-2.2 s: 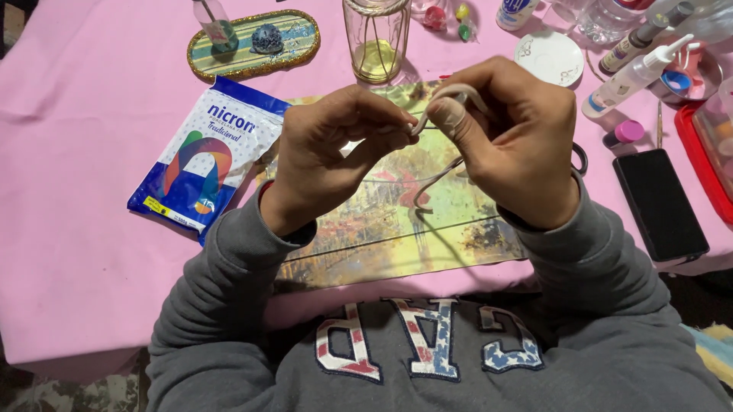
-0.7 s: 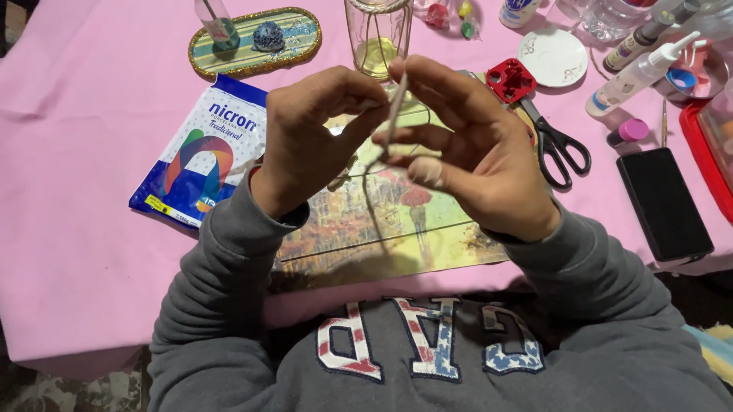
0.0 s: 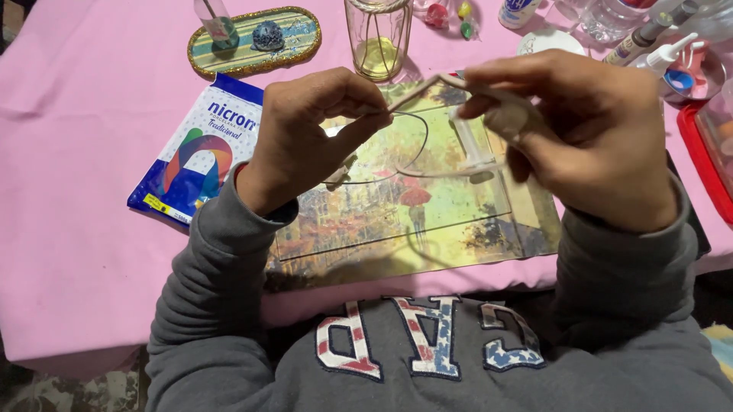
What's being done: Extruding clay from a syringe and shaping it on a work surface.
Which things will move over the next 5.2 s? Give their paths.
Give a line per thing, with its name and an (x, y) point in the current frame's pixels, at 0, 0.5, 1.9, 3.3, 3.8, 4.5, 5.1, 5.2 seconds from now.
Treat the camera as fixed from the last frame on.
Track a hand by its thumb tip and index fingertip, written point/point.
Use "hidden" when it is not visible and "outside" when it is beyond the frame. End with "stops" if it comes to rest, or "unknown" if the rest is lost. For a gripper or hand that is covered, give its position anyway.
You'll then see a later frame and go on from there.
thin beige clay strand: (452, 80) (440, 73) (394, 138) (431, 160) (420, 190) (387, 182) (425, 184) (429, 176)
curved metal wire: (425, 140) (437, 173) (442, 127) (393, 204) (402, 238) (373, 210) (364, 227) (383, 225)
left hand: (390, 125)/(381, 109) (393, 160)/(390, 140) (394, 125)/(384, 98) (403, 151)/(402, 130) (407, 164)/(403, 146) (386, 116)/(382, 81) (396, 118)/(388, 82) (400, 122)/(392, 86)
right hand: (491, 118)/(473, 76) (459, 48)/(454, 35) (383, 167)/(393, 167) (414, 109)/(415, 109) (400, 135)/(390, 134) (403, 169)/(396, 148) (416, 208)/(423, 187) (412, 184)/(425, 175)

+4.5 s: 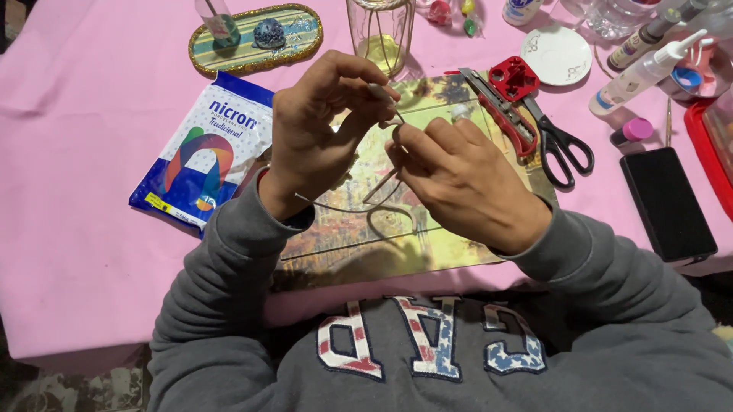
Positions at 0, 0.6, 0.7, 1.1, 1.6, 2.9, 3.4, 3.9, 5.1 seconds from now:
thin beige clay strand: (386, 180) (425, 182) (428, 174) (439, 95) (448, 79) (390, 144) (429, 134) (428, 108) (423, 130)
curved metal wire: (372, 208) (363, 225) (382, 223) (401, 207) (402, 187) (434, 178) (394, 202) (445, 138) (404, 187)
left hand: (385, 113)/(380, 78) (395, 115)/(386, 79) (399, 119)/(391, 83) (395, 114)/(384, 78) (390, 111)/(379, 74) (390, 119)/(366, 85) (389, 121)/(376, 83) (407, 147)/(400, 118) (389, 110)/(373, 83)
right hand: (403, 167)/(396, 146) (415, 207)/(422, 185) (411, 182)/(424, 173) (465, 102)/(470, 86) (434, 106)/(479, 39) (409, 158)/(417, 141) (429, 165)/(419, 151) (439, 95)/(437, 107) (404, 152)/(434, 148)

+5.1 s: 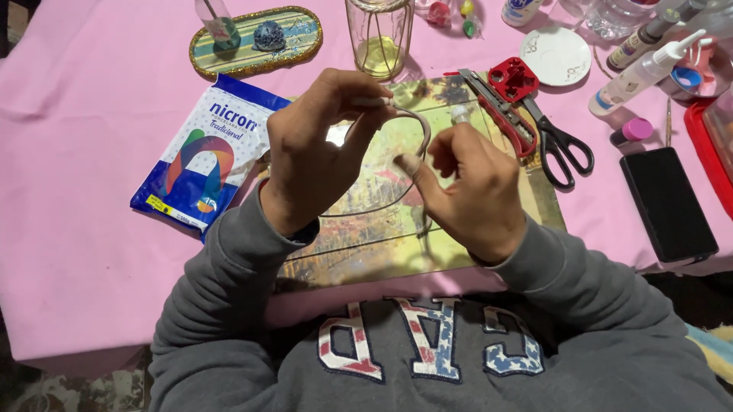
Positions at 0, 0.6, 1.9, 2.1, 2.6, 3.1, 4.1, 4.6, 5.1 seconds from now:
thin beige clay strand: (425, 135) (432, 133) (403, 165) (387, 166) (387, 178) (431, 144) (432, 157) (418, 128) (433, 128)
curved metal wire: (407, 191) (411, 166) (449, 177) (443, 142) (439, 119) (399, 202) (415, 202) (414, 167) (424, 101)
left hand: (391, 114)/(377, 89) (387, 111)/(377, 98) (393, 137)/(380, 106) (396, 128)/(380, 100) (401, 136)/(387, 117) (400, 141)/(386, 124) (391, 128)/(377, 111) (377, 100)/(362, 83) (393, 113)/(389, 95)
right hand: (406, 156)/(436, 153) (438, 121)/(447, 117) (442, 116)/(421, 99) (432, 165)/(442, 152) (393, 146)/(403, 127) (425, 164)/(428, 158) (426, 116)/(412, 102) (415, 134)/(429, 108) (437, 118)/(446, 87)

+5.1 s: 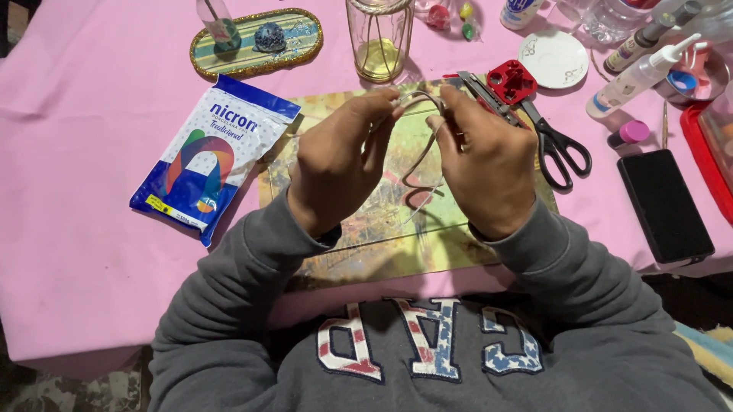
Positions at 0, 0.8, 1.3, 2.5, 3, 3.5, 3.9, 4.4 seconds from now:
thin beige clay strand: (435, 128) (438, 72) (438, 82) (457, 106) (463, 105) (440, 182) (437, 183) (395, 165)
curved metal wire: (426, 101) (424, 118) (443, 136) (395, 183) (412, 173) (417, 203) (399, 194) (421, 121)
left hand: (395, 112)/(391, 95) (376, 90)/(361, 82) (389, 108)/(366, 96) (399, 134)/(385, 118) (403, 139)/(407, 121) (408, 138)/(417, 123) (400, 150)/(399, 132) (388, 119)/(387, 95)
right hand: (439, 118)/(448, 86) (515, 123)/(448, 14) (491, 85)/(467, 68) (431, 113)/(446, 110) (427, 105)/(448, 99) (411, 128)/(403, 145) (409, 157)/(392, 160) (406, 154)/(416, 128)

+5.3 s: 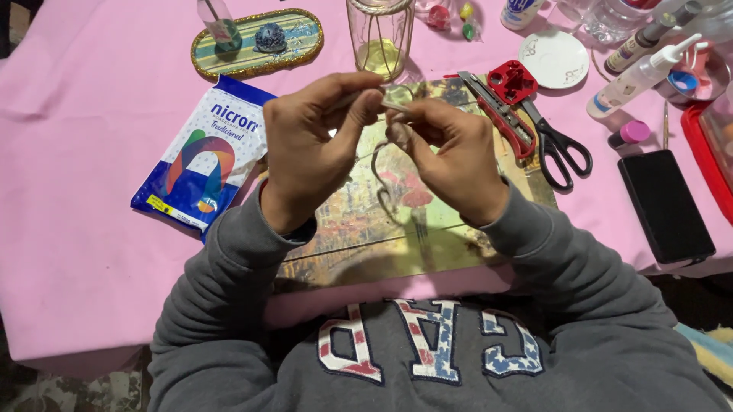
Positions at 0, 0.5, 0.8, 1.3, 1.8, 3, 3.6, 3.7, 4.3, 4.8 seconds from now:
thin beige clay strand: (389, 137) (406, 117) (428, 114) (429, 142) (400, 134) (438, 139) (404, 165) (413, 163) (452, 127) (434, 174)
curved metal wire: (407, 92) (415, 92) (428, 97) (430, 96) (418, 70) (460, 120) (456, 139) (456, 145) (454, 159) (440, 182)
left hand: (381, 101)/(380, 79) (352, 88)/(353, 59) (355, 87)/(358, 59) (343, 74)/(343, 50) (341, 69)/(332, 40) (407, 137)/(399, 101) (417, 151)/(416, 128) (414, 149)/(416, 128) (409, 154)/(410, 136) (413, 157)/(410, 143)
right hand: (392, 135)/(391, 113) (376, 173)/(368, 160) (371, 150)/(364, 135) (424, 165)/(383, 147) (461, 139)/(411, 137) (471, 140)/(467, 158) (397, 180)/(428, 141) (400, 164)/(421, 153) (454, 136)/(461, 130) (422, 138)/(420, 140)

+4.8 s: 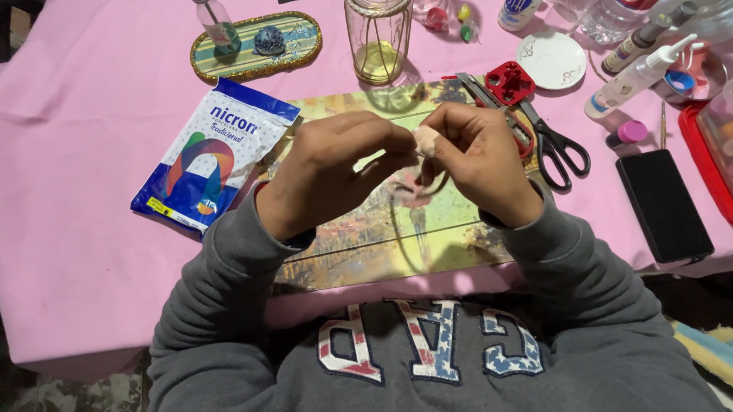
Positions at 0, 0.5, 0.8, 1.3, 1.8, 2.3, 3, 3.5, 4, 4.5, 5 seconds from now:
thin beige clay strand: (433, 177) (428, 177) (411, 166) (403, 146) (387, 121) (437, 125) (420, 127) (417, 130) (440, 133) (411, 172) (428, 153)
curved metal wire: (439, 185) (431, 173) (427, 137) (428, 121) (415, 86) (468, 96) (446, 83) (429, 84) (445, 114) (462, 142) (452, 126)
left hand: (412, 161)/(409, 147) (401, 143)/(403, 126) (396, 128)/(395, 111) (396, 124)/(394, 100) (364, 102)/(347, 74) (402, 94)/(396, 63) (377, 79)/(371, 56) (386, 85)/(376, 57) (379, 92)/(376, 66) (406, 130)/(409, 102) (406, 123)/(416, 105)
right hand: (421, 142)/(419, 144) (445, 132)/(436, 118) (415, 170)/(431, 154) (418, 152)/(426, 137) (401, 167)/(411, 139) (374, 158)/(358, 135) (437, 131)/(388, 145) (435, 151)/(415, 150) (486, 132)/(488, 160) (499, 134)/(492, 118) (418, 168)/(427, 161)

